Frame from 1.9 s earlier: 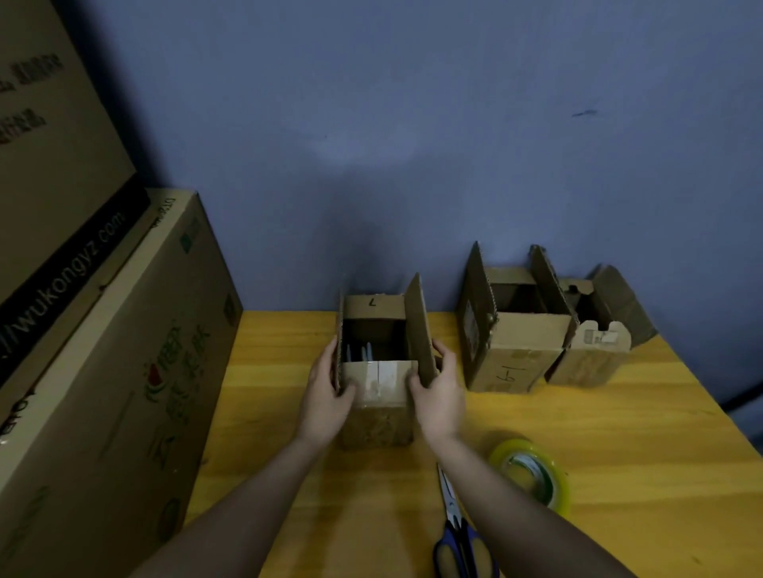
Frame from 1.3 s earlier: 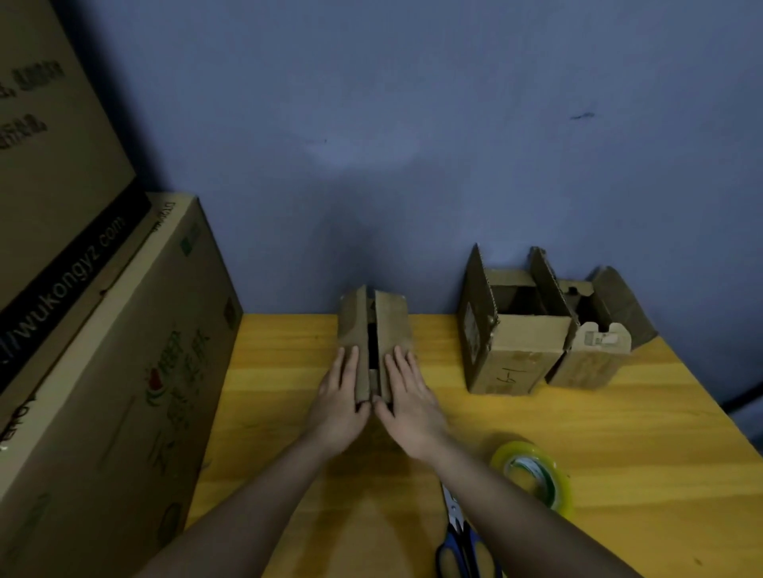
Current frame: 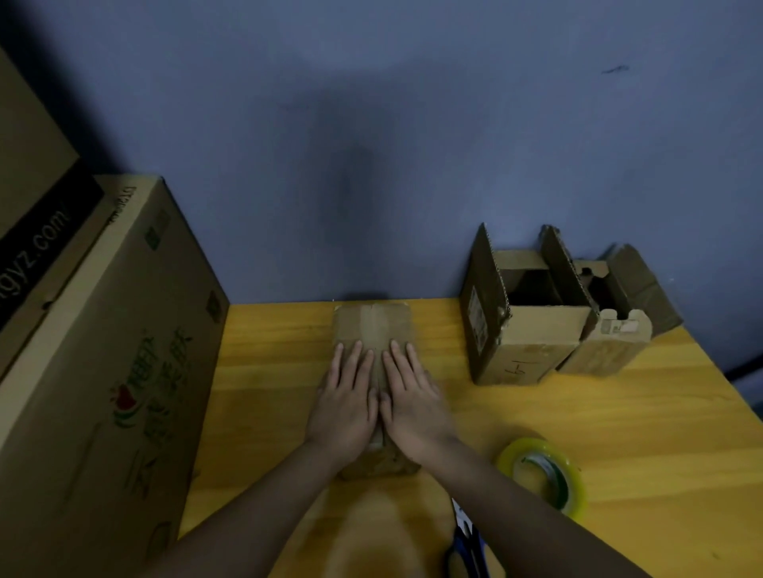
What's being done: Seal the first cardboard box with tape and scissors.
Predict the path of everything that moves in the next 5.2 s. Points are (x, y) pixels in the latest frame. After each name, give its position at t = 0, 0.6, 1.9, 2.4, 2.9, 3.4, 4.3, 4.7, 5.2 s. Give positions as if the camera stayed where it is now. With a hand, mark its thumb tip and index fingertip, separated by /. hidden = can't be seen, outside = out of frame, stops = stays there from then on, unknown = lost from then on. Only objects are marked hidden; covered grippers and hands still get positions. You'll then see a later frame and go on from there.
yellow roll of clear packing tape: (541, 477) (541, 477) (555, 493) (562, 470) (635, 437) (643, 430) (671, 422) (682, 417) (686, 418)
left hand: (377, 385)/(369, 343) (369, 377)/(372, 344) (543, 517)/(532, 466) (591, 499)/(564, 475) (633, 478)/(616, 457) (641, 475)/(612, 447) (683, 414)/(654, 383) (715, 436)/(684, 388) (685, 419)/(667, 393)
right hand: (382, 389)/(386, 344) (386, 375)/(381, 348) (561, 451)/(565, 438) (588, 434)/(575, 433) (642, 429)/(621, 369) (644, 389)/(638, 375) (686, 386)/(630, 343) (696, 356)/(613, 386) (719, 359)/(654, 351)

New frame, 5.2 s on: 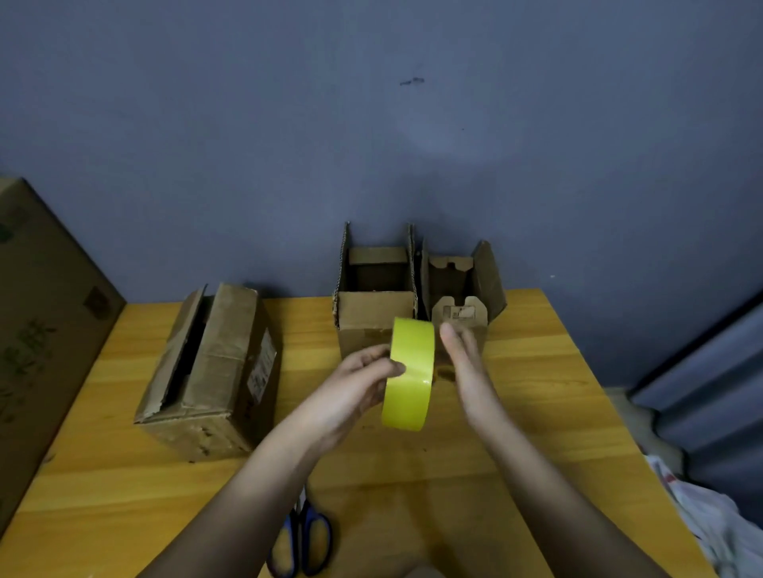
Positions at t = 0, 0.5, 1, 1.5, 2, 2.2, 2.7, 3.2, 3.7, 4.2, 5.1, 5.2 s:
yellow roll of clear packing tape: (409, 373) (403, 378) (400, 379) (405, 399) (405, 395) (360, 431) (132, 431) (124, 420) (186, 413) (167, 384) (166, 366) (178, 360)
left hand: (404, 373)/(419, 356) (399, 362)/(401, 366) (389, 346)/(401, 354) (405, 353)/(415, 358) (351, 338)/(354, 356) (346, 356)/(359, 341) (175, 375)/(183, 377) (158, 371)/(153, 376) (190, 406)/(185, 396) (153, 402)/(155, 372) (177, 336)/(221, 332) (164, 363)/(201, 334)
right hand: (439, 320)/(427, 322) (395, 377)/(396, 342) (398, 362)/(405, 358) (427, 317)/(428, 321) (396, 341)/(401, 340) (340, 370)/(349, 371) (179, 361)/(184, 356) (210, 337)/(199, 367) (221, 353)/(218, 347) (226, 307)/(218, 315) (193, 211)/(187, 216) (224, 210)/(218, 215)

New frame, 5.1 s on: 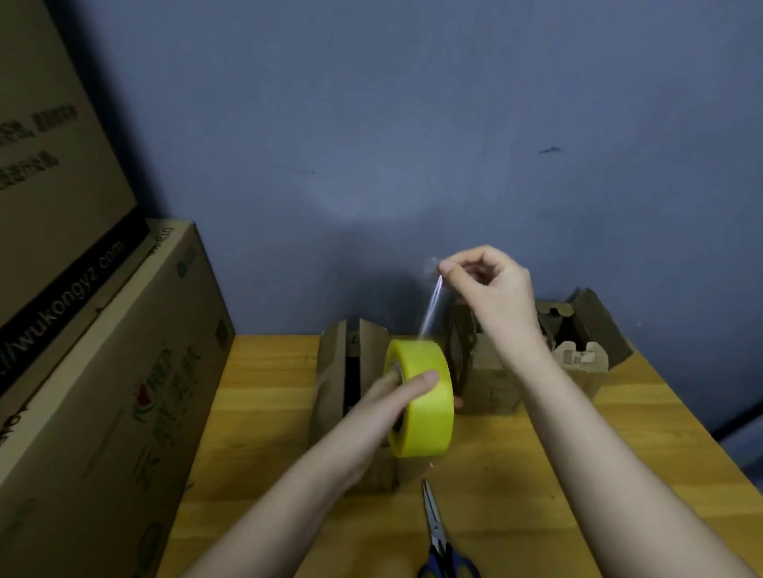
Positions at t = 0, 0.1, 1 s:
yellow roll of clear packing tape: (418, 398) (423, 393) (380, 390)
left hand: (438, 371)/(446, 369) (439, 395)/(438, 370) (395, 339)/(411, 365)
right hand: (442, 263)/(446, 268) (448, 261)/(453, 266) (417, 193)/(418, 203)

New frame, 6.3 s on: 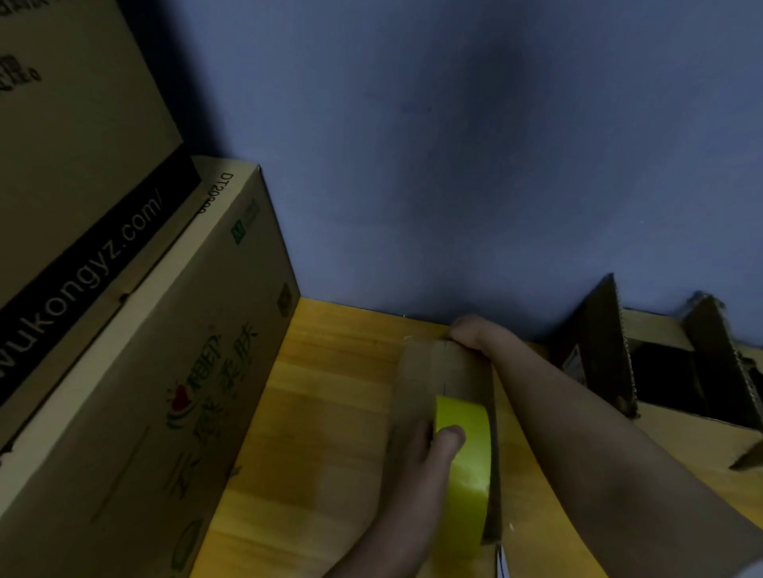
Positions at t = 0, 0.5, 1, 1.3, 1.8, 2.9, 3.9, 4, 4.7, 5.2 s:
brown cardboard box with shipping label: (439, 423) (442, 428) (443, 429) (444, 451) (433, 473) (443, 475) (444, 475) (445, 472) (459, 473) (462, 476)
yellow roll of clear packing tape: hidden hidden (454, 472) (455, 467) (468, 484) (495, 509) (502, 503) (521, 524) outside outside
right hand: (444, 333)/(447, 342) (456, 339)/(460, 344) (433, 313)/(451, 334) (517, 360)/(498, 375) (412, 523)/(505, 435) (480, 515)/(519, 450) (490, 498)/(523, 438) (505, 511)/(535, 451) outside/(566, 508) outside/(560, 510)

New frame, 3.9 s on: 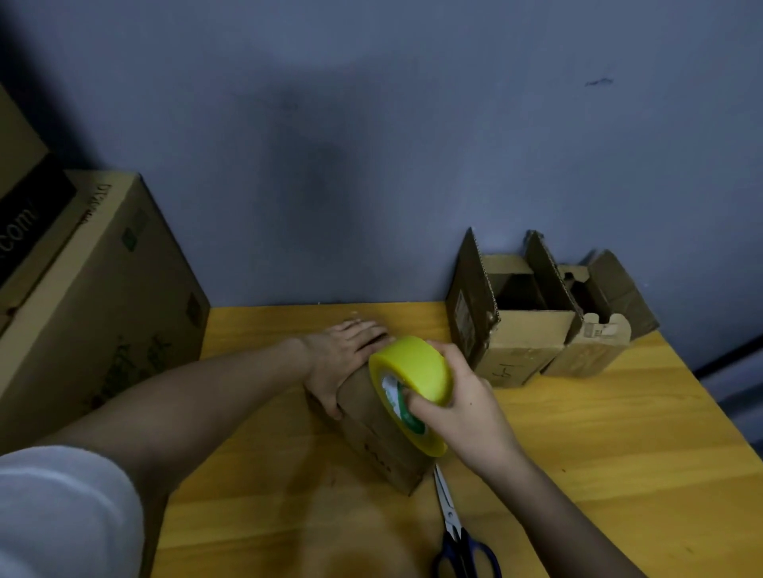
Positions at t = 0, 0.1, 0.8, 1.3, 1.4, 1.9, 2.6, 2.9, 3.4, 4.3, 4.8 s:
brown cardboard box with shipping label: (376, 411) (375, 409) (386, 405) (389, 407) (388, 406) (381, 393) (380, 392) (380, 392) (378, 394) (371, 395) (364, 371)
yellow roll of clear packing tape: (411, 393) (427, 403) (484, 454) (489, 465) (489, 464) (488, 462) (491, 465) (499, 469) (495, 474) (473, 501) (423, 499)
left hand: (348, 414)/(393, 329) (348, 415)/(396, 330) (349, 416)/(397, 331) (349, 418)/(397, 333) (349, 416)/(401, 335) (421, 482)/(472, 382) (427, 483)/(476, 389) (428, 485)/(474, 394) (433, 487)/(471, 400) (460, 415)/(459, 366) (418, 414)/(418, 361)
right hand: (402, 392)/(418, 343) (414, 398)/(428, 350) (446, 436)/(457, 387) (451, 451)/(458, 395) (452, 452)/(459, 398) (450, 447)/(456, 378) (455, 455)/(458, 386) (464, 456)/(463, 393) (461, 461)/(465, 403) (443, 477)/(464, 435) (404, 452)/(414, 430)

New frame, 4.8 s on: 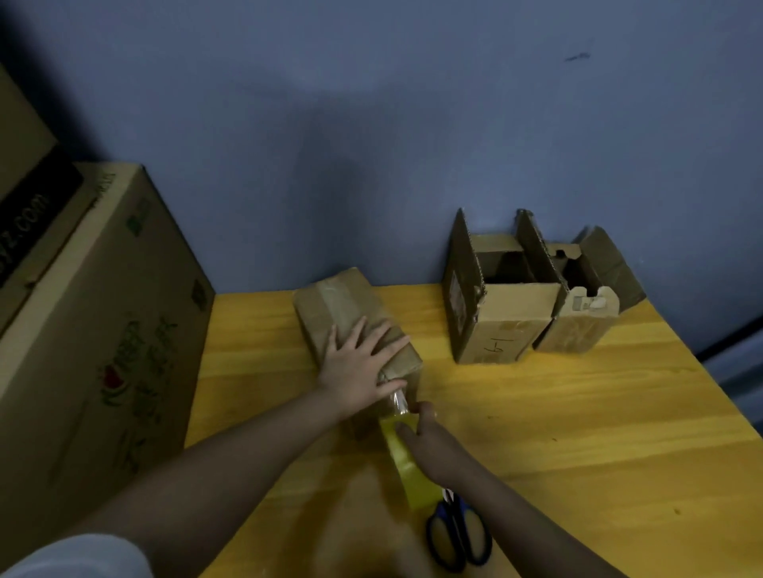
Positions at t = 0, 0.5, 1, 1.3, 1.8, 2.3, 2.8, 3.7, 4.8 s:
yellow roll of clear packing tape: (412, 460) (378, 451) (376, 448) (374, 449) (377, 463) (380, 463) (380, 467) (383, 478) (380, 484)
blue-handled scissors: (451, 505) (451, 505) (451, 505) (451, 505) (451, 505) (451, 501) (465, 468) (438, 425) (417, 425)
left hand: (408, 382)/(408, 334) (386, 380)/(406, 333) (386, 382)/(406, 333) (384, 381)/(404, 333) (385, 379)/(394, 325) (356, 408)/(338, 405) (380, 428)/(388, 446) (378, 430)/(393, 456) (378, 441)/(395, 461)
right hand: (394, 417)/(406, 398) (373, 411)/(389, 392) (370, 424)/(382, 404) (368, 422)/(377, 404) (370, 429)/(378, 417) (434, 509)/(460, 480) (474, 492)/(487, 486) (438, 446)/(454, 422) (424, 441)/(442, 415)

